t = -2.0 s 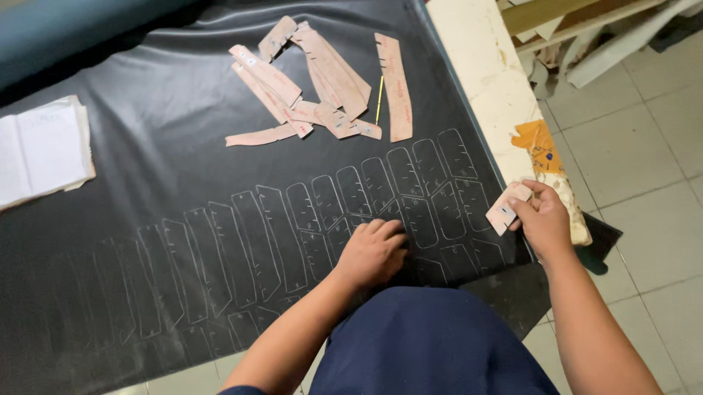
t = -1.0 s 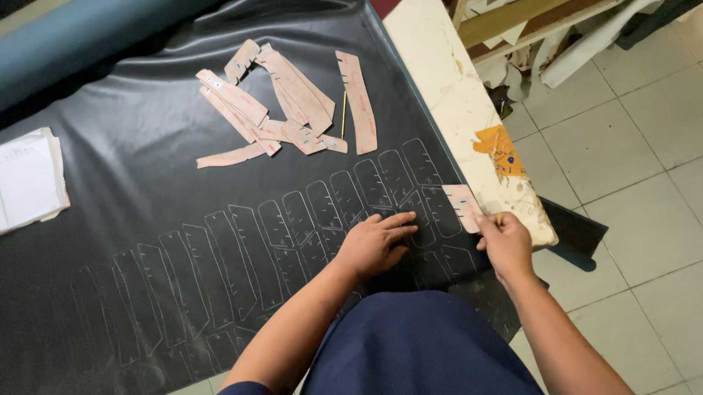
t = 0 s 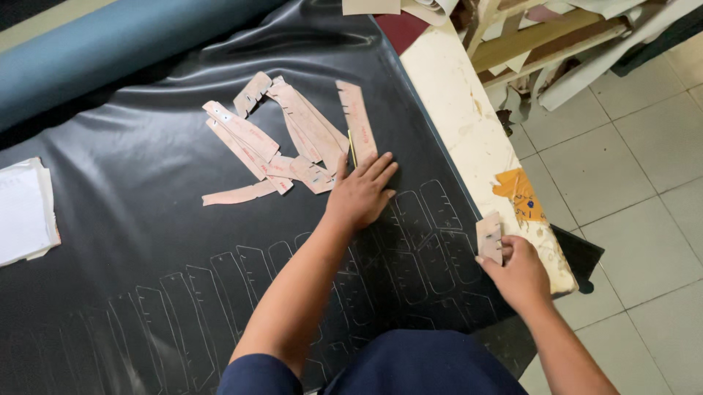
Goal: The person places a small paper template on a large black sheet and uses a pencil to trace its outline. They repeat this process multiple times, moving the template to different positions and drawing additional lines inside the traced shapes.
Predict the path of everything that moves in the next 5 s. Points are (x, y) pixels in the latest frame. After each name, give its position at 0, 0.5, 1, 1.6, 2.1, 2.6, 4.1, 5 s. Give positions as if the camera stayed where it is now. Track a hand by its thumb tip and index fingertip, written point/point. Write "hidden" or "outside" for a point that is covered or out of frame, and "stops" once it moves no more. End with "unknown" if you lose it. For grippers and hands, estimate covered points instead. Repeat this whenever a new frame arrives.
small notched paper template: (490, 238) (428, 171) (418, 170) (417, 172) (416, 172) (419, 171) (426, 170) (426, 169)
long curved notched template: (358, 123) (327, 130) (337, 134) stops
thin yellow pencil: (353, 148) (328, 158) hidden hidden hidden (347, 174) stops
wide tapered paper template: (311, 124) (293, 127) (298, 130) stops
long tapered paper template: (300, 138) (283, 137) (319, 136) stops
short bent paper template: (302, 171) (286, 175) (293, 178) stops
left hand: (392, 193)/(393, 162) (381, 190)/(371, 166) (415, 194)/(398, 161) (414, 195)/(397, 163) (414, 196)/(398, 164) (414, 198)/(416, 177) (425, 196)/(426, 183) (422, 191)/(426, 178)
right hand: (482, 259)/(505, 243) (435, 179)/(441, 173) (442, 185)/(434, 176) (436, 187)/(432, 177) (432, 191)/(429, 175) (435, 190)/(433, 176) (434, 146)/(433, 145) (446, 168)/(446, 165)

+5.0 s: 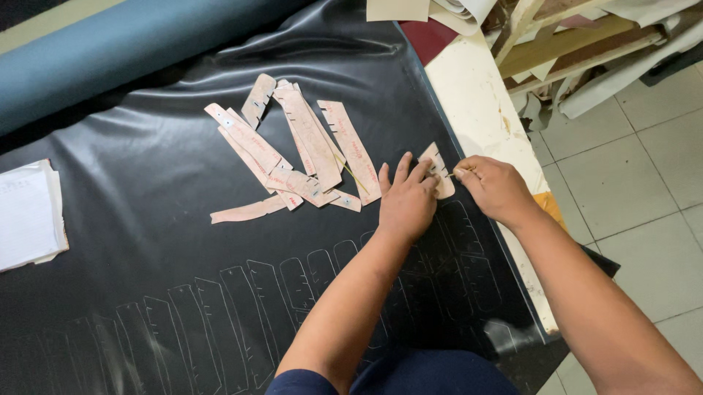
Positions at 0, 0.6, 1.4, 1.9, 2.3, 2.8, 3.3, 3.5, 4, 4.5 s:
thin gold marking pencil: (451, 174) (469, 191) (442, 187) (444, 174) (435, 154) (433, 153) hidden hidden hidden hidden
thin yellow pencil: (356, 179) (356, 179) (356, 179) (356, 179) (356, 179) (356, 179) (356, 179) (356, 179) (351, 159) (351, 164)
long narrow paper template: (246, 157) (246, 157) (246, 157) (246, 157) (246, 157) (246, 157) (246, 157) (246, 157) (252, 155) (264, 135)
left hand: (431, 193)/(436, 180) (430, 192)/(434, 183) (438, 196)/(433, 182) (463, 207)/(448, 193) (450, 211)/(442, 187) (455, 207)/(441, 184) (431, 207)/(442, 185) (430, 207)/(443, 184) (412, 202)/(402, 171) (420, 208)/(411, 179)
right hand: (458, 172)/(457, 168) (466, 193)/(466, 187) (438, 188)/(436, 181) (441, 175)/(443, 176) (433, 158)/(435, 158) (431, 155)/(429, 155) (451, 153)/(452, 151) (448, 161)/(448, 160) (440, 186)/(466, 159) (442, 186)/(443, 169)

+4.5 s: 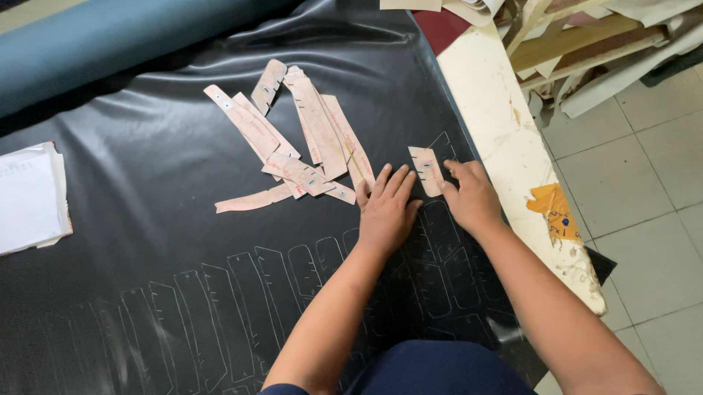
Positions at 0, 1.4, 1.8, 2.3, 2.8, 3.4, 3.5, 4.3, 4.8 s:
small notched paper template: (427, 171) (413, 177) (414, 177) (414, 176) (417, 173) (421, 172) (421, 172) (422, 168) (422, 166)
thin gold marking pencil: hidden hidden hidden hidden hidden (425, 168) (427, 168) (425, 153) (419, 142)
left hand: (418, 204)/(410, 175) (413, 199)/(403, 174) (412, 198)/(404, 173) (416, 199)/(414, 180) (437, 210)/(429, 194) (447, 216)/(441, 207) (446, 213)/(432, 187) (445, 206)/(440, 185) (435, 195)/(442, 192)
right hand: (440, 182)/(442, 166) (438, 195)/(428, 175) (438, 195)/(427, 176) (439, 196)/(428, 177) (439, 157)/(438, 153) (422, 172)/(423, 169) (425, 171)/(426, 168) (418, 155)/(420, 154) (414, 144)/(417, 144)

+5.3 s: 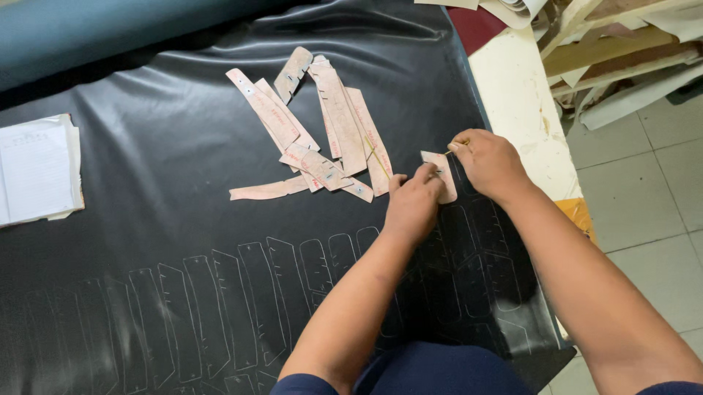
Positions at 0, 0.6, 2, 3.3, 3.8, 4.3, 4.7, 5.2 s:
small notched paper template: (440, 177) (437, 175) (437, 175) (448, 164) (453, 165) (422, 166) (420, 163) (417, 164)
thin gold marking pencil: (457, 147) (463, 202) (461, 167) hidden hidden hidden hidden hidden
long curved notched template: (371, 140) (371, 140) (371, 140) (302, 97) (304, 91) stops
thin yellow pencil: (375, 155) (375, 155) (375, 155) (225, 117) (214, 103) stops
narrow wavy strip template: (268, 190) (268, 190) (268, 190) hidden (250, 185) (245, 164) stops
wide tapered paper template: (339, 117) (339, 117) (339, 117) (274, 71) (275, 59) stops
short brownish notched template: (292, 74) (292, 74) (292, 74) (275, 34) (277, 26) stops
long narrow template with white sticker: (263, 109) (263, 109) (263, 109) (207, 66) (207, 56) stops
long narrow paper template: (288, 114) (288, 114) (288, 114) (221, 64) (219, 52) stops
short bent paper template: (316, 166) (316, 166) (316, 166) (206, 125) (206, 117) stops
short narrow paper template: (360, 190) (360, 190) (360, 190) hidden (259, 136) (255, 113) stops
left hand: (431, 196)/(441, 189) (429, 190)/(432, 182) (426, 192)/(430, 189) (281, 144)/(287, 120) (302, 171)/(270, 148) (369, 186)/(363, 164) (414, 184)/(403, 156) (411, 186)/(402, 159)
right hand: (453, 144)/(454, 144) (460, 204)/(461, 199) (463, 168)/(461, 164) (443, 188)/(470, 152) (451, 186)/(472, 161) (435, 185)/(441, 160) (439, 180)/(433, 160) (437, 183)/(428, 161)

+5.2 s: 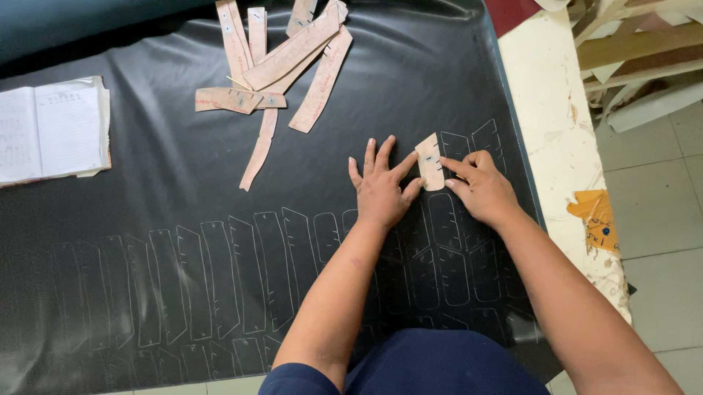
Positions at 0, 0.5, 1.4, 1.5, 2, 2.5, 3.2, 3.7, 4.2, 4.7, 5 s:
thin gold marking pencil: hidden hidden hidden hidden (431, 135) (451, 125) (457, 138) (455, 144) (457, 157) (457, 167) (458, 185)
left hand: (424, 184)/(417, 156) (421, 183)/(414, 157) (452, 203)/(430, 175) (457, 207)/(442, 193) (448, 200)/(431, 176) (439, 191)/(442, 184) (427, 187)/(437, 180) (427, 185)/(436, 182) (425, 178)/(432, 172) stops
right hand: (449, 183)/(442, 161) (446, 185)/(439, 161) (435, 156)/(435, 155) (427, 165)/(430, 166) (423, 138)/(425, 138) (446, 123)/(448, 124) (453, 136)/(455, 135) (454, 142)/(455, 140) (458, 156)/(458, 154) (459, 169)/(460, 165) (453, 188)/(456, 183)

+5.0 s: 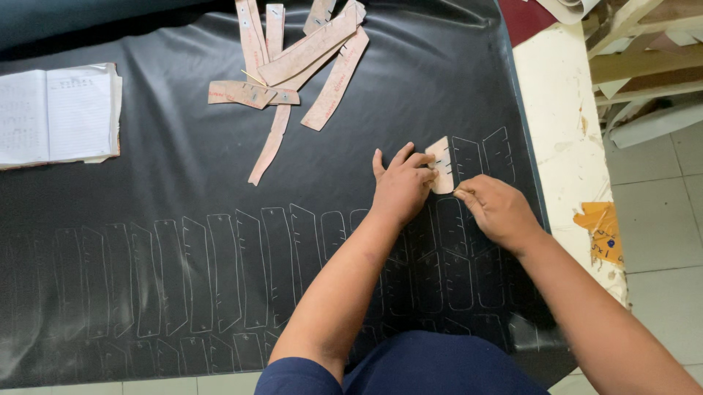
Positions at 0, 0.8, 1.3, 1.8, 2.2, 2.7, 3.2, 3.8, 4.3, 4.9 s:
small notched paper template: (440, 166) (442, 167) (443, 166) (411, 172) (414, 168) stops
thin gold marking pencil: (462, 192) (460, 160) (476, 163) (444, 186) hidden hidden hidden hidden (428, 146) (416, 164)
left hand: (428, 180)/(436, 177) (431, 185)/(432, 185) (430, 188)/(433, 167) (404, 192)/(399, 169) (407, 188)/(403, 160) (408, 188)/(403, 160) (408, 190)/(408, 165) (408, 190)/(412, 168) (434, 201)/(414, 173) (436, 207)/(415, 175)
right hand: (458, 194)/(460, 189) (459, 156)/(459, 155) (470, 162)/(459, 163) (438, 191)/(430, 175) (436, 197)/(430, 176) (436, 199)/(430, 175) (436, 201)/(428, 178) (435, 201)/(429, 179) (432, 154)/(431, 151) (409, 167)/(412, 167)

